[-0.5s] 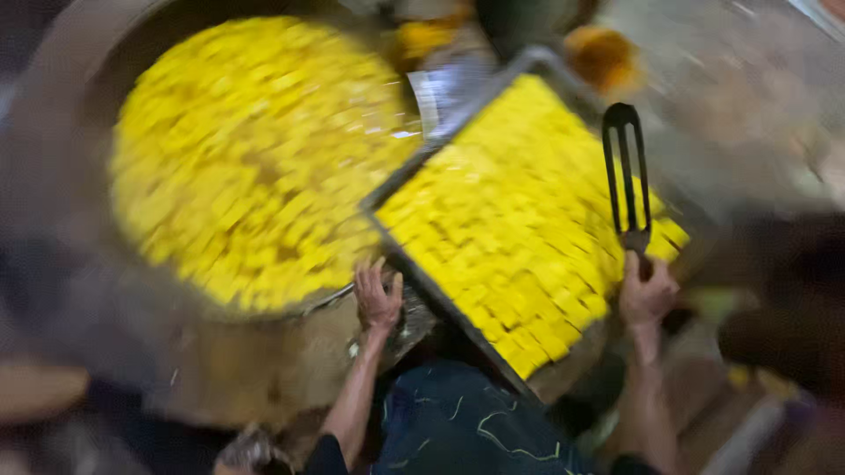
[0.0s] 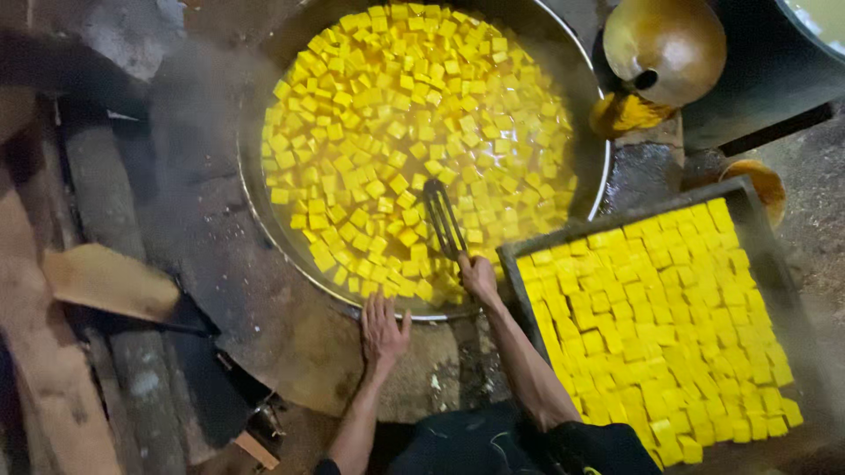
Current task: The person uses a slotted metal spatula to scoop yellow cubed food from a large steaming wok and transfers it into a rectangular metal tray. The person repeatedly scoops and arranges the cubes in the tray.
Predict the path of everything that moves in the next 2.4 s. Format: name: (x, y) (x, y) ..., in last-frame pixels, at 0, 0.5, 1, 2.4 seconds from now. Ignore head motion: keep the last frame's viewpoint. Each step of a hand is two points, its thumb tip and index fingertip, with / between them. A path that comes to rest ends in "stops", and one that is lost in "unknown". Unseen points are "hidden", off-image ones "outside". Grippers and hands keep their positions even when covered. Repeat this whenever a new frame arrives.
slotted metal spatula: (449, 228) (459, 152) (743, 346) (785, 454)
yellow tofu cube: hidden (452, 109) (758, 297) hidden
left hand: (407, 311)/(389, 293) (414, 298)/(396, 283) (433, 293)/(418, 276) outside/(731, 457)
right hand: (460, 249)/(462, 265) (476, 208)/(473, 212) (730, 414)/(721, 412) outside

